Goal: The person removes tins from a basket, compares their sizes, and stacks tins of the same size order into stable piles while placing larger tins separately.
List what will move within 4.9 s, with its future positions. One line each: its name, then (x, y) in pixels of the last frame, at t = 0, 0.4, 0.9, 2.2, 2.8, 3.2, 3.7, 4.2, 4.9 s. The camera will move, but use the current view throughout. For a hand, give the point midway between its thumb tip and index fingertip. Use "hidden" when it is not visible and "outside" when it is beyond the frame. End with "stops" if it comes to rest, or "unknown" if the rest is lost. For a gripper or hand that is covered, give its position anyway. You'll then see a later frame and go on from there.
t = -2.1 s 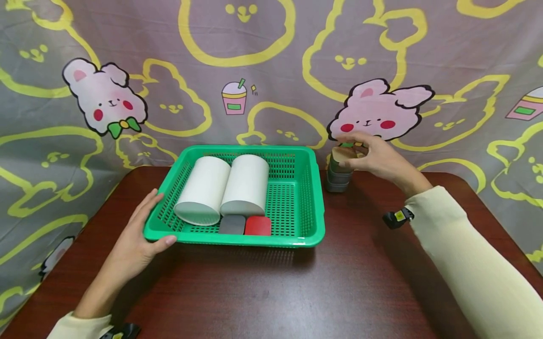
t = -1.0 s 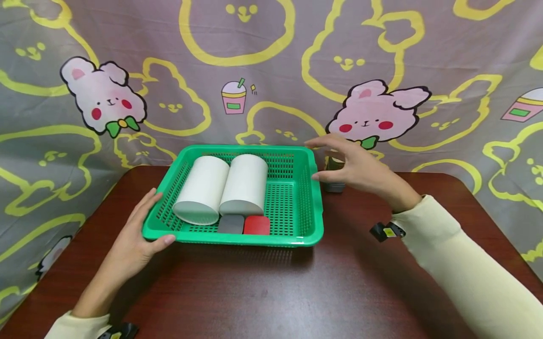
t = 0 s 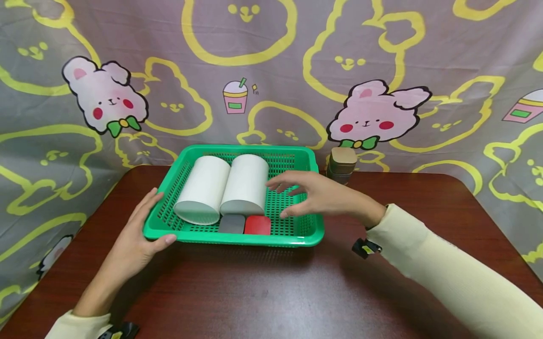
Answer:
small red square tin: (258, 226) (258, 226) (258, 226) (256, 227) (256, 227) (258, 226) (267, 222) (277, 217) (294, 199)
right hand: (273, 201) (266, 215) (262, 221) (253, 231) (252, 232) (255, 232) (265, 225) (275, 218) (292, 202)

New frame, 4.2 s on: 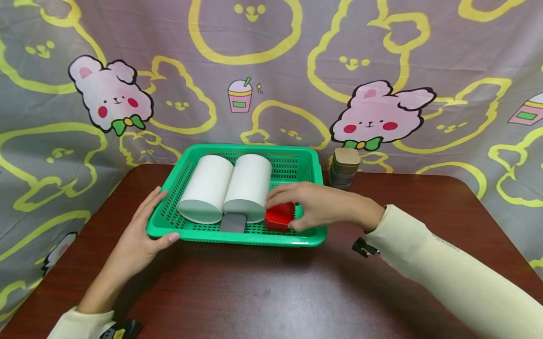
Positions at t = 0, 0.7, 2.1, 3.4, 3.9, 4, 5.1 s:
small red square tin: (280, 216) (298, 198) (348, 150) stops
right hand: (278, 218) (295, 201) (347, 149) (351, 147) stops

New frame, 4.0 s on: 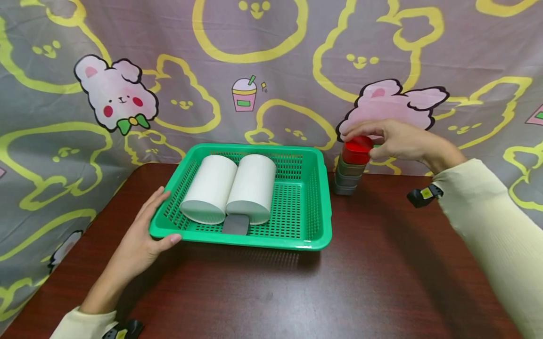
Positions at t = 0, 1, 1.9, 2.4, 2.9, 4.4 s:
right hand: (358, 148) (358, 148) (356, 141) (351, 143) (320, 164) (253, 205)

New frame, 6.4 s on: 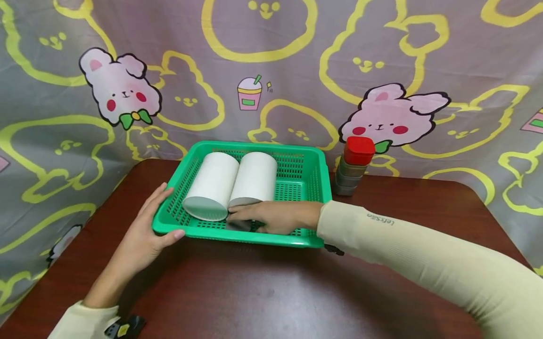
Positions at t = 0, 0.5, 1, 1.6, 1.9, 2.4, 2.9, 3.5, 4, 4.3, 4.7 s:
small dark gray square tin: (241, 224) (243, 224) (247, 225) (249, 226) (250, 226) (252, 222) (260, 217) (272, 210) (294, 190) (319, 173) (348, 153)
right hand: (240, 230) (241, 230) (242, 233) (243, 235) (244, 235) (245, 230) (253, 225) (268, 212) (291, 190) (317, 172) (346, 151)

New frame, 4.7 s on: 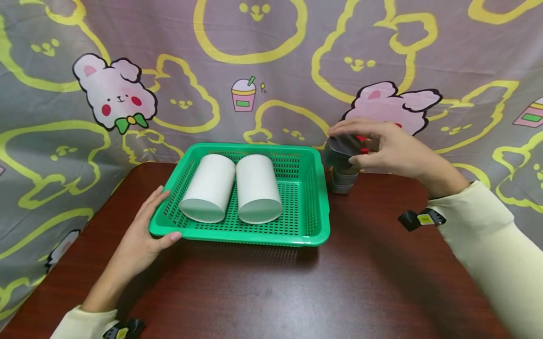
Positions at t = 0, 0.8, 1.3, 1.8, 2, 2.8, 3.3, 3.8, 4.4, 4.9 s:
small dark gray square tin: (341, 152) (359, 136) stops
right hand: (339, 150) (360, 131) (360, 131) (360, 131) (360, 131) (358, 131) (355, 123) (353, 115) (322, 127) (288, 137)

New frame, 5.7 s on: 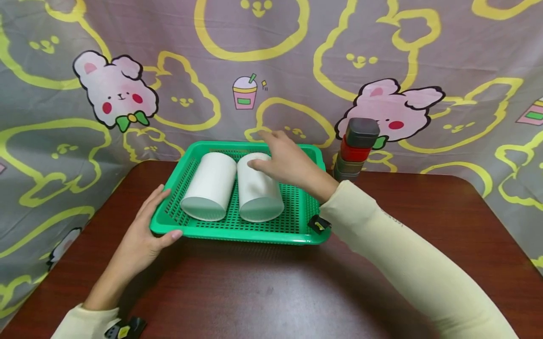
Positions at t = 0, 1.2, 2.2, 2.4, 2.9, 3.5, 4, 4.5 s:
large white cylindrical tin: (259, 187) (257, 186) (258, 186) (259, 186) (259, 186) (259, 176) (259, 167) (281, 167)
right hand: (252, 147) (236, 170) (238, 171) (239, 173) (239, 173) (236, 163) (239, 154) (260, 157)

